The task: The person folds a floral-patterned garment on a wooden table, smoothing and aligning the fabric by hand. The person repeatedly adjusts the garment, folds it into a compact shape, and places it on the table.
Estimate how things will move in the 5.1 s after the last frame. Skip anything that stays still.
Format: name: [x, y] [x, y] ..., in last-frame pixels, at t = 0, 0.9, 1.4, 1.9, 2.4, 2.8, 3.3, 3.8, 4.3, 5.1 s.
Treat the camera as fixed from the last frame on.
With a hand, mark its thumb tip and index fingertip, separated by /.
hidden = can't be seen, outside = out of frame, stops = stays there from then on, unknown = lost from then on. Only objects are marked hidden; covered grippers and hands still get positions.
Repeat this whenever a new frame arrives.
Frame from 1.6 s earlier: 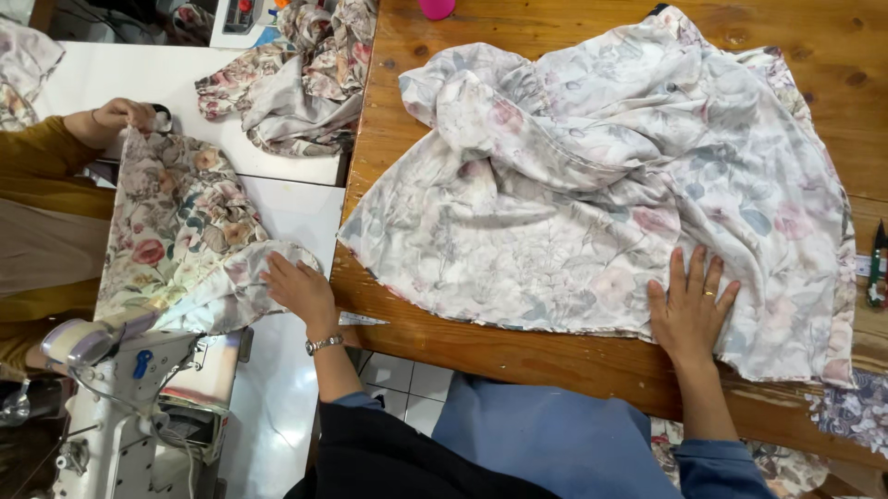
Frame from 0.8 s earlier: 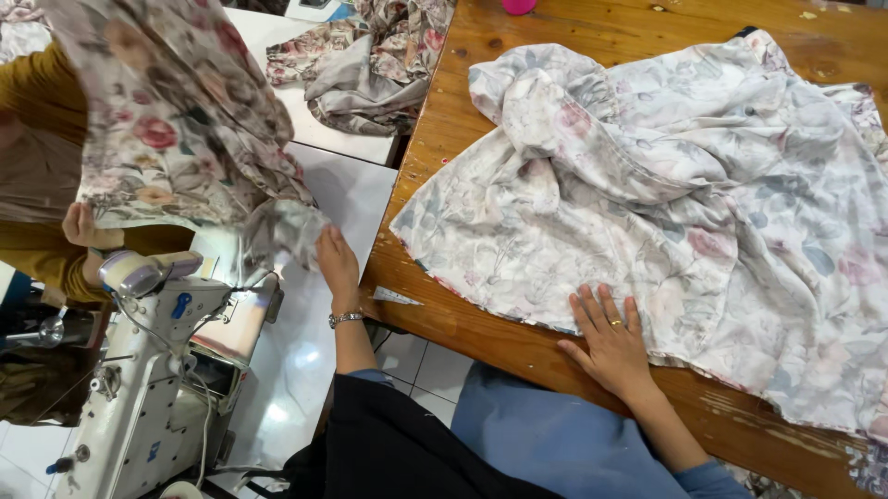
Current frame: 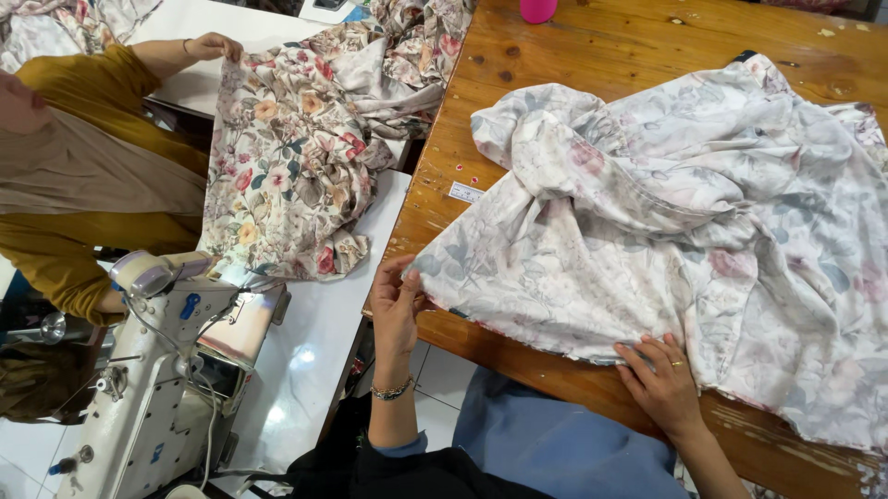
pale inside-out floral blouse: [666, 249] [644, 228] [626, 227] [620, 224] [667, 255] [665, 250] [677, 243] [709, 251] [680, 246] [653, 270]
left hand: [414, 274]/[412, 261] [444, 280]/[429, 251] [433, 278]/[416, 251] [433, 280]/[414, 253] [400, 286]/[390, 273] [400, 288]/[394, 279] [530, 309]/[527, 275] [624, 366]/[639, 321] [613, 411]/[644, 363] [635, 420]/[623, 418]
right hand: [624, 367]/[620, 350] [546, 332]/[544, 291] [542, 327]/[541, 286] [534, 325]/[534, 283] [544, 332]/[542, 291] [567, 317]/[554, 297] [621, 368]/[616, 357] [695, 404]/[707, 386] [716, 417]/[718, 411] [692, 460]/[685, 461]

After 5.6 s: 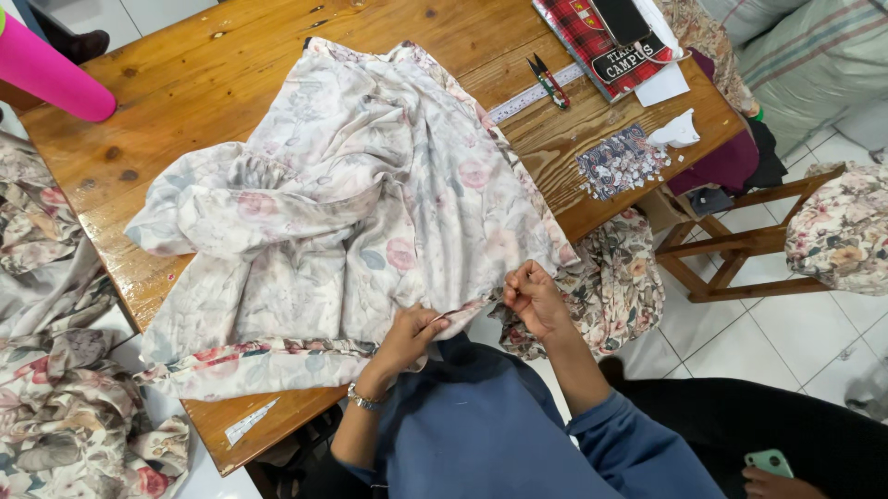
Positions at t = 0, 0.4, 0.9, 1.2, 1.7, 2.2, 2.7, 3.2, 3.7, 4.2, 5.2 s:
pale inside-out floral blouse: [361, 229] [342, 238] [340, 228] [335, 229] [331, 214] [310, 193] [339, 176] [356, 169] [359, 146] [348, 172] [332, 182]
thread snips: [549, 83] [549, 83] [549, 83] [549, 83] [549, 83] [525, 83] [547, 190] [615, 226] [586, 244] [703, 216] [552, 216]
left hand: [446, 319]/[440, 327] [396, 291]/[413, 298] [327, 258]/[346, 268] [440, 268]/[432, 237] [471, 240]/[472, 264] [456, 195]/[461, 216] [484, 178]/[490, 205] [546, 199]/[535, 229] [565, 199]/[552, 214] [554, 201]/[552, 212] [531, 204]/[535, 196]
right hand: [519, 272]/[525, 277] [548, 289]/[544, 281] [556, 260]/[549, 253] [524, 265]/[519, 264] [576, 213]/[559, 217] [528, 90]/[534, 70] [519, 170]/[517, 145] [598, 190]/[597, 180] [593, 208]/[599, 202] [637, 171]/[624, 182] [557, 193]/[530, 148]

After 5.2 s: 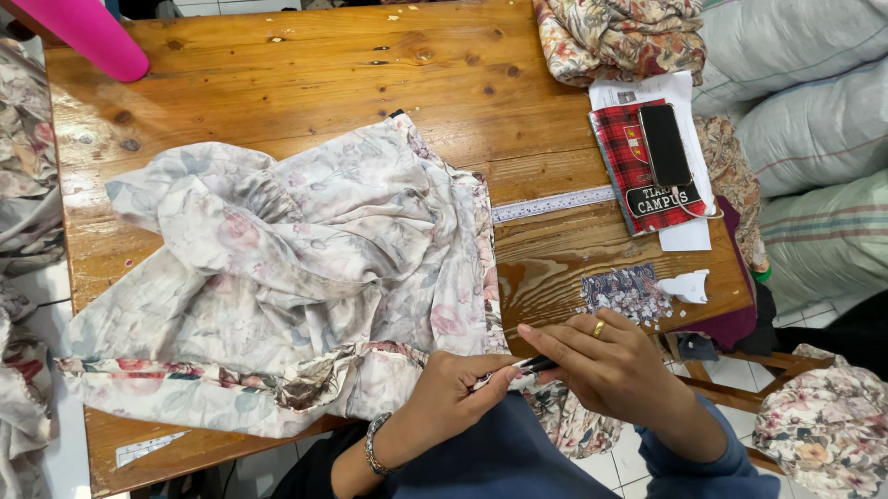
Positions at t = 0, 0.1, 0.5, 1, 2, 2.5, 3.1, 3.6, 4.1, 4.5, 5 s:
thread snips: [530, 366] [528, 366] [524, 367] [529, 365] [522, 364] [534, 356] [491, 336] [501, 329] [522, 369] [521, 355] [474, 338]
left hand: [510, 373]/[517, 361] [510, 374]/[517, 364] [504, 375]/[519, 367] [497, 375]/[512, 374] [492, 367]/[505, 368] [495, 367]/[508, 374] [453, 338]/[462, 332] [448, 340]/[467, 361] [432, 329]/[446, 361] [438, 330]/[440, 368] [448, 336]/[441, 370]
right hand: [540, 376]/[526, 324] [537, 374]/[522, 325] [533, 373]/[519, 331] [523, 381]/[510, 338] [518, 386]/[499, 341] [522, 390]/[507, 339] [499, 342]/[497, 319] [504, 341]/[510, 313] [479, 348]/[485, 332] [488, 347]/[485, 322] [490, 348]/[483, 327]

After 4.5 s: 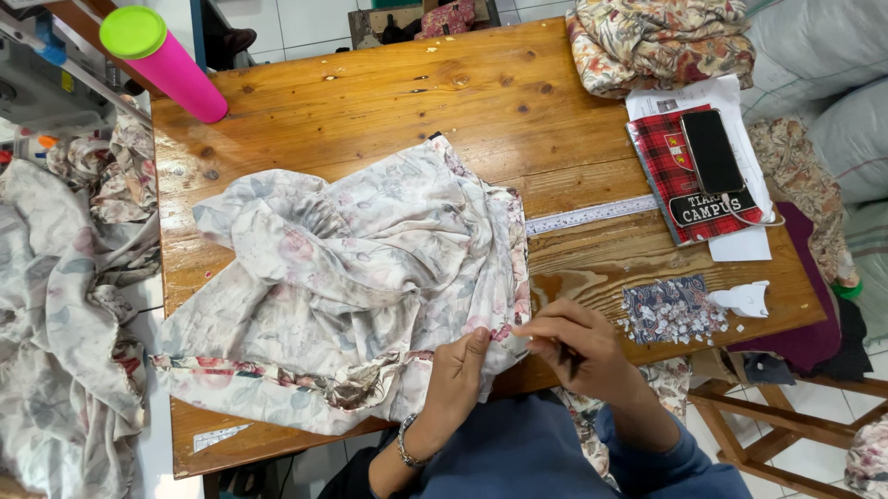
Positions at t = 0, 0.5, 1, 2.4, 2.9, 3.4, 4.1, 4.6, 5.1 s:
pale inside-out floral blouse: [361, 288] [359, 292] [360, 292] [379, 279] [402, 295] [404, 331] [400, 295] [393, 280] [407, 282]
thread snips: [566, 356] [519, 340] [522, 350] [549, 272] [626, 225] stops
left hand: [482, 331]/[486, 368] [492, 337]/[486, 371] [498, 343]/[493, 378] [392, 316]/[433, 307] [424, 354]/[421, 326] [286, 314]/[308, 315] [181, 345]/[157, 344] [357, 277]/[340, 251] [393, 266]/[378, 239]
right hand: [529, 345]/[525, 321] [532, 347]/[524, 326] [534, 348]/[522, 337] [535, 278]/[537, 260] [504, 336]/[522, 297] [497, 299]/[491, 274] [433, 205]/[436, 200] [435, 256]/[428, 232] [494, 245]/[491, 237]

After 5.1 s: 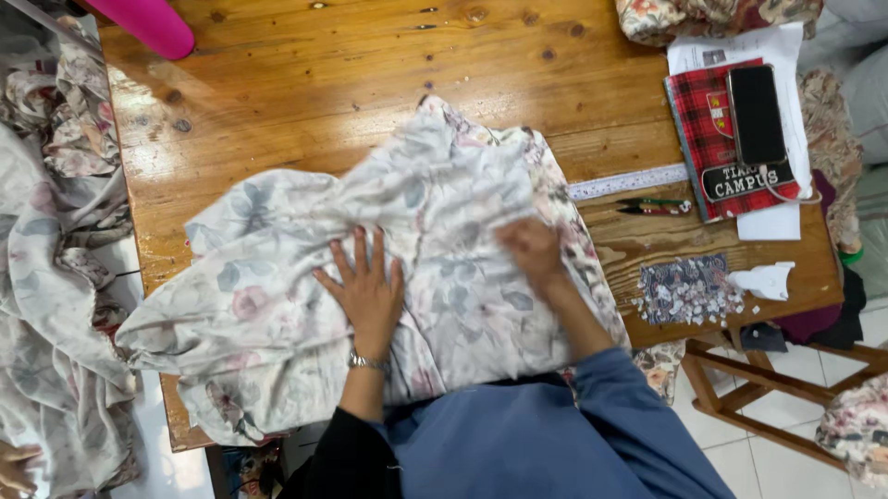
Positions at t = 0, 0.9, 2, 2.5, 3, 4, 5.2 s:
pale inside-out floral blouse: [409, 284] [433, 269] [409, 247] [399, 258] [380, 272] [385, 282] [381, 251]
left hand: [392, 264]/[375, 234] [515, 237]/[520, 186] [291, 262]/[299, 240] [373, 288]/[388, 255] [460, 293]/[447, 267] [410, 293]/[412, 292] [443, 304]/[420, 298]
right hand: [506, 242]/[503, 235] [872, 238]/[835, 211] [651, 220]/[656, 205] [607, 243]/[604, 228] [462, 308]/[460, 289] [475, 312]/[477, 283] [473, 264]/[474, 238]

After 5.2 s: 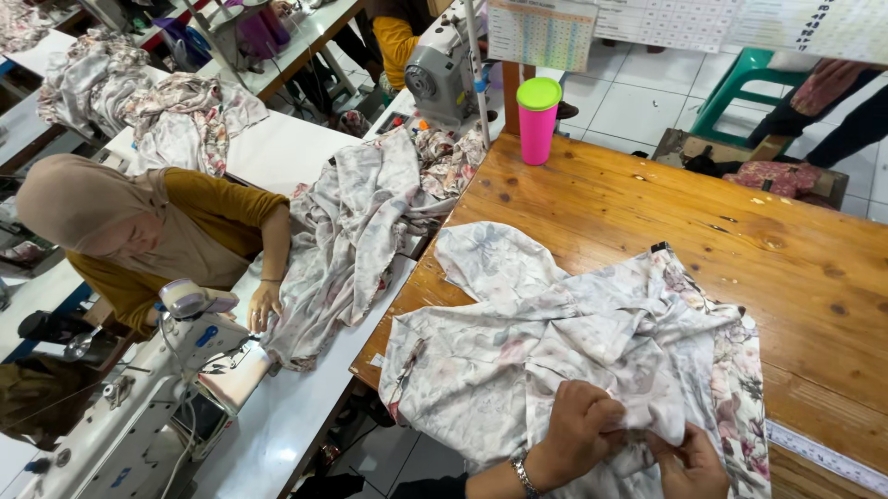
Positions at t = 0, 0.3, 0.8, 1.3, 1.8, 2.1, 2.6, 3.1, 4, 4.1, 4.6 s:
pale inside-out floral blouse: [590, 360] [585, 358] [585, 366] [580, 369] [598, 383] [603, 378] [588, 381] [599, 366] [611, 373] [604, 370] [647, 392]
left hand: [627, 433]/[617, 408] [637, 431]/[630, 421] [637, 441]/[633, 433] [605, 429]/[600, 421] [633, 480]/[650, 470] [642, 488]/[657, 466] [643, 488]/[652, 455] outside outside outside [722, 451]/[700, 441]
right hand: [653, 442]/[670, 421] [669, 432]/[671, 415] [668, 437]/[679, 429] [709, 485]/[708, 447] [668, 490]/[661, 467] [659, 498]/[673, 470] outside outside outside outside outside

